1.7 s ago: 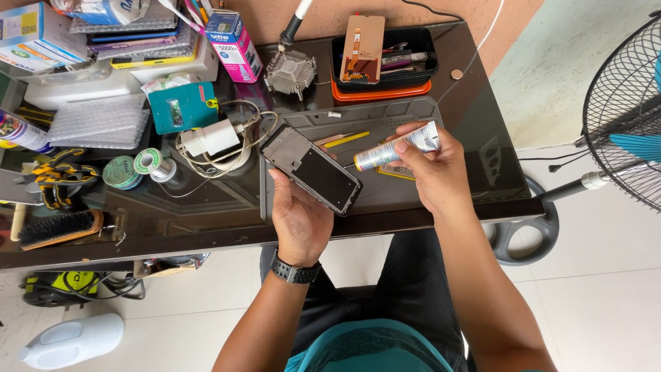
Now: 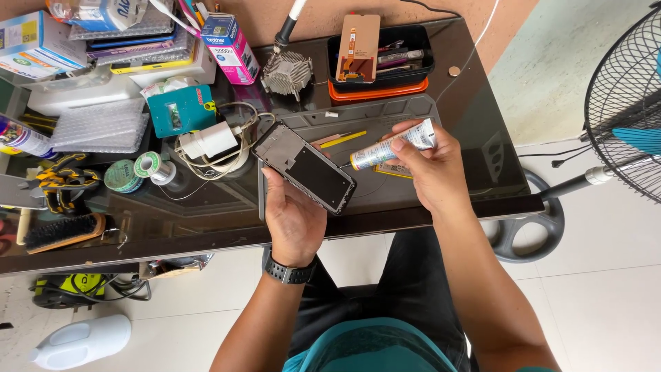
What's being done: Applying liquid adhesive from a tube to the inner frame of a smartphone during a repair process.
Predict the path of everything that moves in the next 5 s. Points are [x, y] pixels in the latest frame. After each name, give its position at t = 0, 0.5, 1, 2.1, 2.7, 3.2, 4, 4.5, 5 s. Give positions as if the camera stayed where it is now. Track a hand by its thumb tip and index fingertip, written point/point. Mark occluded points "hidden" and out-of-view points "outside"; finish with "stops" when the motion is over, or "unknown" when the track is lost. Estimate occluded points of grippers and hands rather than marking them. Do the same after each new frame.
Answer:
open smartphone frame: [304, 167] [303, 167] [306, 167] [300, 163] [299, 162] [299, 162] [297, 161] [298, 161] [293, 158]
left hand: [265, 165]/[298, 137] [262, 166]/[296, 137] [265, 165]/[299, 137] [256, 158]/[289, 130] [257, 159]/[288, 132] [255, 158]/[290, 131] stops

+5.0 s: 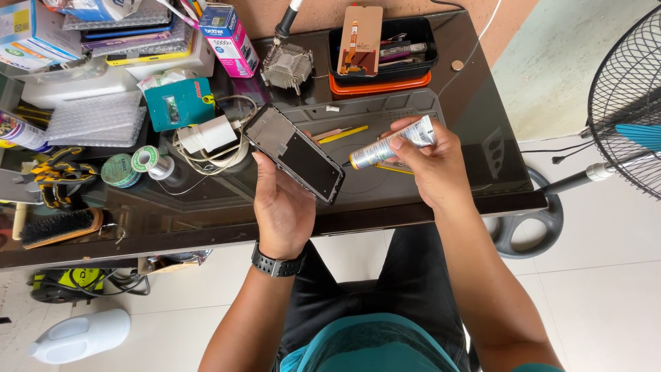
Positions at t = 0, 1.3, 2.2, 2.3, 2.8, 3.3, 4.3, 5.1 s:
open smartphone frame: [293, 153] [291, 152] [290, 150] [290, 150] [288, 148] [287, 148] [285, 148] [292, 125]
adhesive tube: [391, 145] [390, 144] [390, 145] [390, 145] [391, 144] [391, 145] [391, 150] [404, 136]
left hand: [251, 152]/[289, 129] [248, 150]/[288, 127] [247, 145]/[288, 123] [246, 146]/[287, 123] [240, 142]/[284, 121] [240, 140]/[284, 119] [242, 149]/[278, 122] [246, 130]/[282, 97]
right hand: [389, 140]/[394, 126] [389, 139]/[393, 126] [389, 139]/[393, 126] [388, 139]/[393, 126] [389, 140]/[394, 126] [388, 139]/[393, 126] [390, 143]/[394, 129] [436, 112]/[402, 128]

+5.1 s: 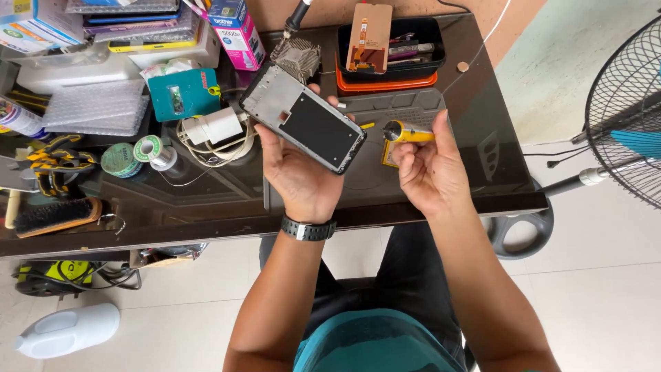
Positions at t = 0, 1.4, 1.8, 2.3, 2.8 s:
adhesive tube: [411, 133] [406, 144] [405, 145] [407, 144] [402, 147]
left hand: [256, 121]/[294, 89] [258, 124]/[297, 87] [258, 123]/[295, 87] [261, 118]/[301, 92] [264, 114]/[306, 103]
right hand: [444, 111]/[409, 126] [410, 137]/[411, 129] [407, 139]/[410, 130] [409, 137]/[412, 127] [402, 142]/[406, 129]

